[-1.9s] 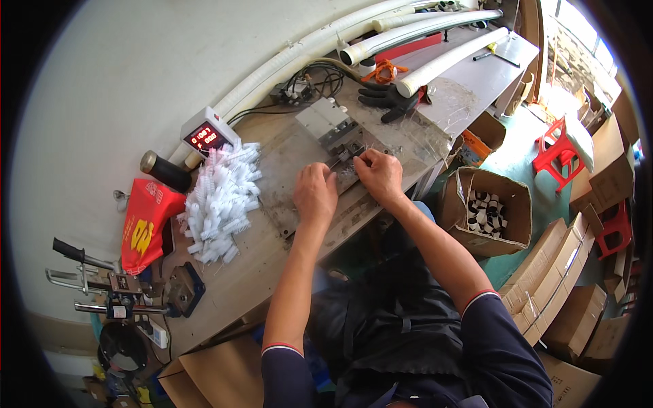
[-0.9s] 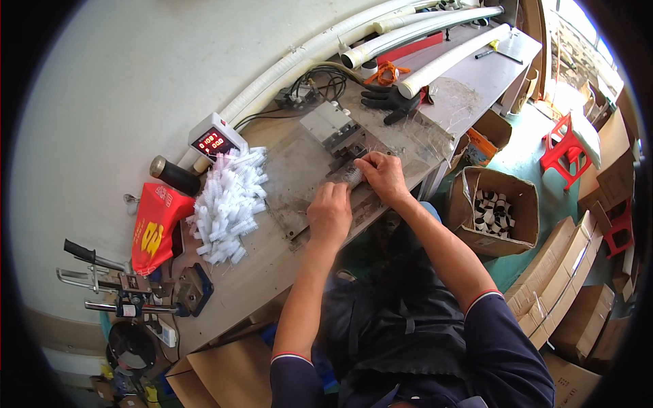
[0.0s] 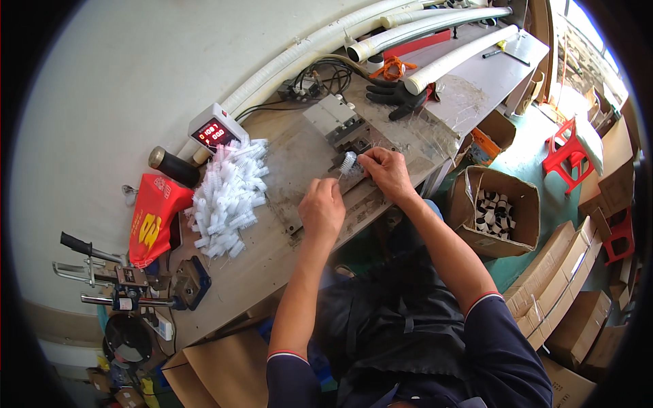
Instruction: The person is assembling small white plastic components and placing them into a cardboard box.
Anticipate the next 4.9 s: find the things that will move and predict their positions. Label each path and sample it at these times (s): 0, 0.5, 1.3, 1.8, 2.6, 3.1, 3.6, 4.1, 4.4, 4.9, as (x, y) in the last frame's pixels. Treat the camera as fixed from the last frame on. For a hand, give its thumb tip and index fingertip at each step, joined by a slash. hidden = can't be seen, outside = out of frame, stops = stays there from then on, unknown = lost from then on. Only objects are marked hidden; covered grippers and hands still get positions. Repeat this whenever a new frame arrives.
small white bristle brush: (348, 163) (349, 154) (353, 167) (355, 171) (352, 166) (356, 168) (304, 213) (186, 283) (184, 277) (187, 275)
left hand: (337, 185)/(335, 182) (339, 174)/(338, 172) (344, 167)/(341, 167) (342, 170)/(339, 167) (333, 182)/(331, 179) (338, 183)/(336, 180) (302, 219)/(299, 215) (190, 288)/(189, 282) (188, 281)/(189, 279) (190, 280)/(191, 279)
right hand: (360, 158)/(361, 162) (361, 158)/(363, 162) (361, 158)/(364, 162) (361, 159)/(364, 161) (363, 166)/(360, 156) (362, 162)/(363, 162) (306, 209)/(307, 208) (176, 237)/(174, 227) (100, 227)/(108, 217) (64, 251)/(66, 237)

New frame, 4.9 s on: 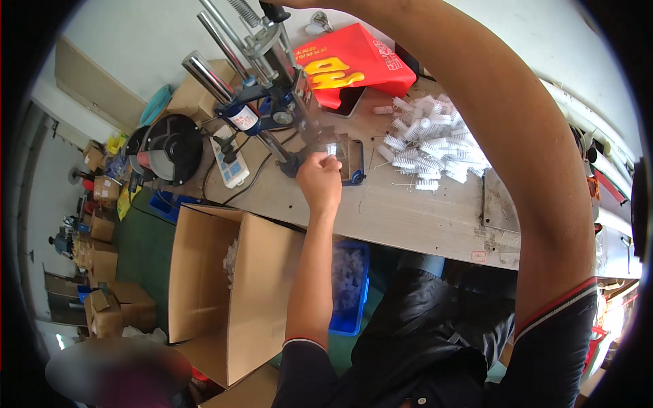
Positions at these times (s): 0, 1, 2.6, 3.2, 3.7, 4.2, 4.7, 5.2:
press lever with black grip: (273, 10) (373, 94) outside stops
left hand: (332, 157)/(330, 157) (328, 155)/(329, 154) (498, 152)/(457, 134) (311, 198)/(302, 190) (329, 171)/(318, 161) (341, 169)/(325, 160) (349, 169)/(336, 155) (343, 172)/(330, 158)
right hand: outside (382, 105)/(384, 99) (451, 171)/(458, 136) (543, 235)/(554, 227) (544, 236)/(553, 228) (544, 239)/(551, 231) (554, 243)/(559, 236) (550, 240)/(554, 235)

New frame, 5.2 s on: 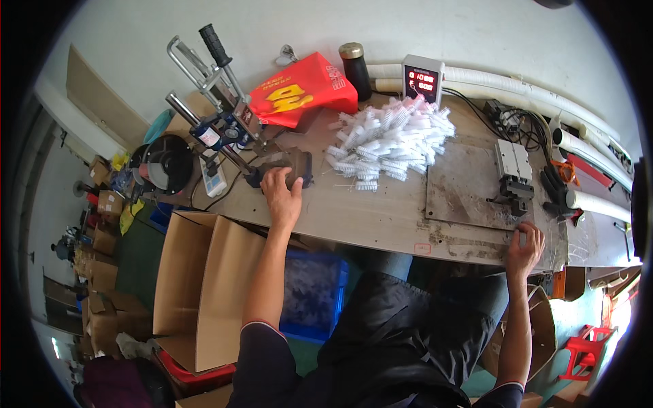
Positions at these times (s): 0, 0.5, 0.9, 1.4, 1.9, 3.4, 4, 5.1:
small white bristle brush: hidden hidden hidden hidden hidden (439, 167) (440, 170) (492, 213)
left hand: (301, 180)/(289, 169) (361, 177)/(362, 169) (375, 172)/(376, 163) (396, 178)/(392, 172) (394, 173)/(394, 177) (437, 180)/(435, 181) (437, 181)/(435, 184) (484, 221)/(476, 222)
right hand: (519, 232)/(522, 226) (517, 230)/(521, 225) (516, 229)/(519, 226) (519, 230)/(521, 227) (487, 227)/(489, 223) (510, 231)/(510, 234) (510, 221)/(511, 223) (493, 224)/(492, 222)

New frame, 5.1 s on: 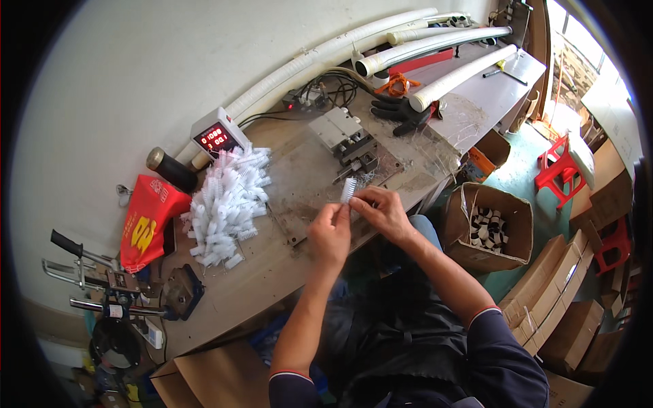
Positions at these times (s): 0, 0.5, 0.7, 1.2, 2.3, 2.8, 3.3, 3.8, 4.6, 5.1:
small white bristle brush: (348, 190) (379, 159) (371, 166) (367, 170) (363, 168) (359, 166) (355, 164) (351, 162) (357, 173) (254, 242)
small white bristle brush: hidden hidden hidden (341, 168) (309, 164) (324, 170) (351, 165) (341, 170) (347, 179) (250, 243)
left hand: (345, 204)/(342, 209) (347, 186)/(340, 179) (340, 178)/(335, 172) (332, 190)/(334, 189) (315, 187)/(314, 181) (317, 188)/(316, 183) (336, 182)/(336, 177) (326, 188)/(326, 183) (337, 194)/(335, 189) (253, 254)/(244, 239)
right hand: (355, 199)/(355, 196) (381, 172)/(380, 178) (376, 180)/(378, 178) (376, 185)/(378, 184) (373, 177)/(375, 179) (369, 172)/(373, 175) (366, 171)/(371, 174) (367, 166)/(370, 168) (363, 178)/(358, 177) (362, 180)/(359, 178)

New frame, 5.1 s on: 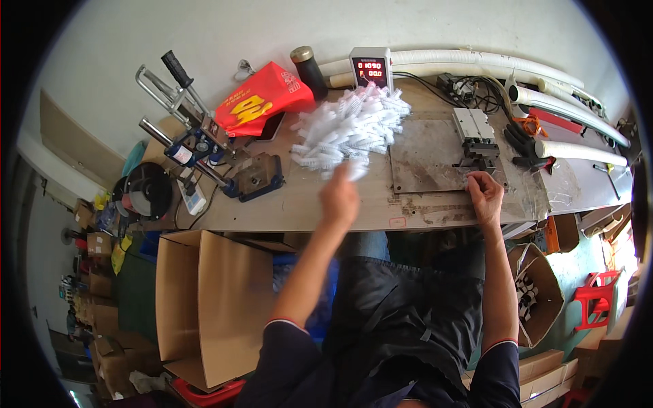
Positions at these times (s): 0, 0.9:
left hand: (348, 180)/(349, 163) (319, 183)/(320, 172)

